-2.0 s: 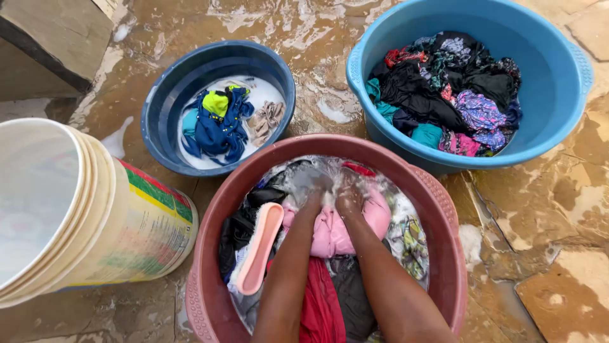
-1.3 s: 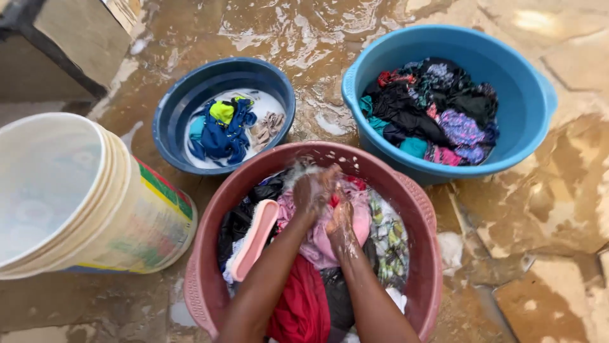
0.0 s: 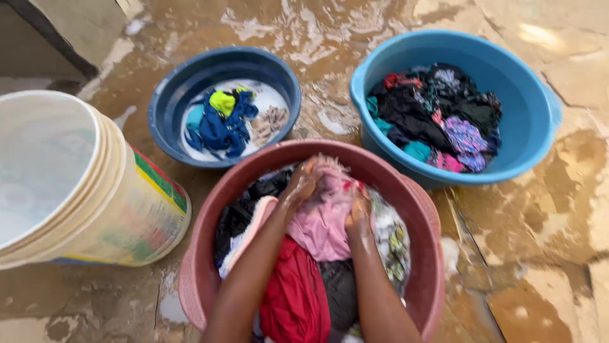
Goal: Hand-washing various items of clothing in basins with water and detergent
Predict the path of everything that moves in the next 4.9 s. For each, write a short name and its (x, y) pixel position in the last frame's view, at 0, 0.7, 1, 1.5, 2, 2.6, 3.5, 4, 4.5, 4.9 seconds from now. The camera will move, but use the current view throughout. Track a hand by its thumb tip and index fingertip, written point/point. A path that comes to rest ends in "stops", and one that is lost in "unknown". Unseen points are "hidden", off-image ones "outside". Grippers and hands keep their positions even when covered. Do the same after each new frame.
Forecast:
pink garment with red trim: (324, 217) (326, 212) (327, 210) (324, 207) (330, 214) (322, 205) (338, 198) (356, 137) (333, 197) (335, 201)
left hand: (319, 171)/(323, 162) (349, 181)/(342, 200) (320, 138)/(320, 156) (321, 171)/(317, 168) (321, 182)/(321, 179) (354, 179)/(345, 182) (354, 193)/(335, 192) (387, 85)/(360, 65) (330, 198)/(338, 184) (321, 197)/(319, 192)
right hand: (349, 178)/(351, 177) (350, 190)/(348, 200) (354, 163)/(351, 170) (345, 170)/(345, 171) (350, 174)/(350, 171) (351, 169)/(341, 167) (370, 173)/(367, 164) (400, 111)/(386, 125) (338, 196)/(337, 191) (342, 198)/(344, 200)

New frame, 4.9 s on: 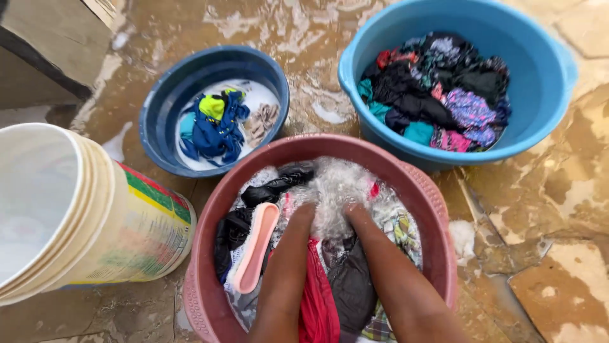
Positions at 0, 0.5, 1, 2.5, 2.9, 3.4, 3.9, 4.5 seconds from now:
pink garment with red trim: (331, 202) (332, 207) (312, 206) (325, 202) (328, 195) (326, 210) (325, 221) (311, 240)
left hand: (316, 200)/(314, 194) (352, 229)/(341, 220) (321, 191)/(314, 164) (319, 194)/(319, 184) (329, 176)/(332, 156) (331, 150)/(316, 128) (291, 157)/(322, 131) (338, 184)/(333, 178)
right hand: (337, 198)/(340, 199) (327, 191)/(325, 195) (291, 207)/(295, 208) (348, 185)/(351, 192) (348, 169)/(341, 158) (316, 199)/(316, 186) (317, 215)/(310, 199) (293, 215)/(290, 202)

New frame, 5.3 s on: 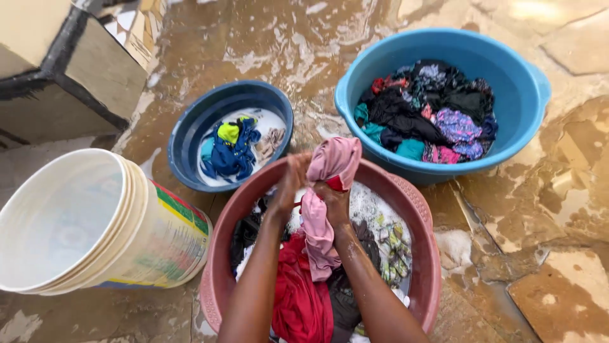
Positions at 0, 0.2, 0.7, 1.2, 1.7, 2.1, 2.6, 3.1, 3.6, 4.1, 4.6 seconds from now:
pink garment with red trim: (325, 195) (344, 175) (293, 209) (324, 238) (309, 251) (299, 253) (280, 225) (34, 188) (95, 243) hidden hidden
pink scrub brush: (262, 235) (262, 235) (262, 235) (262, 235) (262, 235) (262, 235) (262, 235) (262, 235) (247, 252) (228, 246) (249, 280)
shiny black garment: (247, 229) (247, 229) (247, 229) (247, 229) (247, 229) (247, 229) (247, 229) (247, 229) (247, 229) (247, 229) (274, 201)
left hand: (290, 161)/(311, 152) (303, 188)/(325, 188) (303, 183)/(311, 182) (326, 189)/(315, 176) (294, 195)/(300, 181) (336, 208)/(340, 204) (300, 173)/(299, 156) outside (268, 221)/(255, 206) (252, 232)/(223, 210) (270, 231)/(253, 190)
right hand: (309, 185)/(319, 173) (331, 166)/(343, 156) (324, 237)/(311, 187) (307, 207)/(299, 211) (301, 211)/(294, 212) (294, 233)/(293, 219) (276, 216)/(293, 192) (312, 209)/(323, 192) (322, 194)/(322, 197) (295, 221)/(302, 206) (287, 165)/(287, 171)

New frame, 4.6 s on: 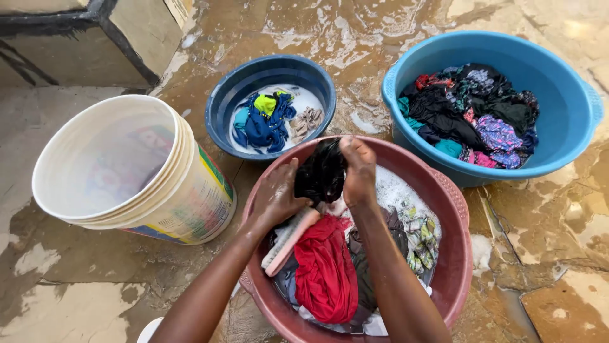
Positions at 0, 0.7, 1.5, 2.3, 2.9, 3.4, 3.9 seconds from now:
pink scrub brush: (290, 241) (284, 225) stops
shiny black garment: (322, 171) (421, 95) (352, 197) (370, 195) (360, 193) (366, 189) (398, 174)
lavender garment with navy trim: hidden (337, 192) (357, 226) stops
left hand: (308, 201)/(296, 159) (359, 83)/(371, 64) (349, 200)/(352, 195) (401, 218)/(394, 212) (357, 162)/(347, 167) (361, 195)/(347, 183) (372, 105)/(357, 111)
right hand: (344, 138)/(343, 144) (542, 81)/(524, 77) (373, 196)/(376, 199) (386, 194)/(388, 195) (389, 169)/(390, 172) (383, 178)/(395, 178) (430, 169)/(420, 153)

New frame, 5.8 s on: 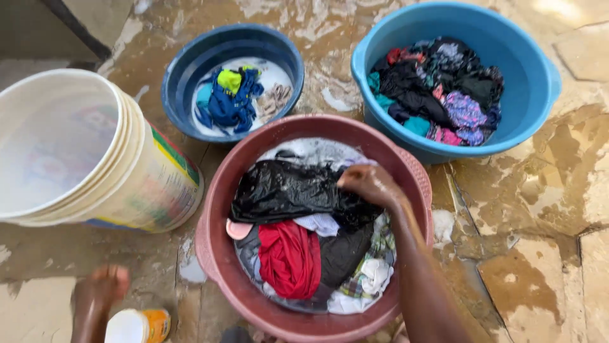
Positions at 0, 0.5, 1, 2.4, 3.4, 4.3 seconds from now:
shiny black garment: (300, 193) (308, 182) (305, 180) (303, 179) (327, 177) (315, 159)
white detergent tub lid: (126, 328) (133, 320) (139, 313) hidden hidden hidden
right hand: (338, 183)/(341, 184) (345, 187)/(355, 170) (352, 172)/(347, 168) (357, 158)/(338, 165) (359, 141)/(352, 152) (347, 148)/(342, 150)

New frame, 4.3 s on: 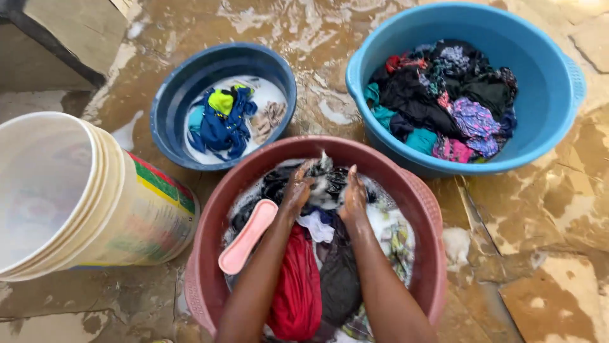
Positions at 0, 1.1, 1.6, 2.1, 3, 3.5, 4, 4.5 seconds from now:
shiny black garment: (319, 186) (334, 204) (318, 196) (309, 195) (323, 191) (313, 196) (267, 208) (267, 208)
lavender garment with navy trim: (317, 227) (317, 227) (317, 227) hidden hidden hidden (316, 185) (315, 195)
left hand: (322, 182)/(324, 182) (311, 199)/(298, 188) (325, 214)/(324, 180) (324, 202)/(323, 202) (324, 183)/(331, 175) (295, 170)/(291, 161) (336, 210)/(340, 209) (343, 203)/(333, 212)
right hand: (353, 171)/(348, 171) (366, 162)/(372, 162) (339, 207)/(346, 193) (343, 208)/(347, 201) (342, 186)/(311, 194) (307, 187)/(302, 191) (339, 177)/(329, 182) (334, 180)/(328, 184)

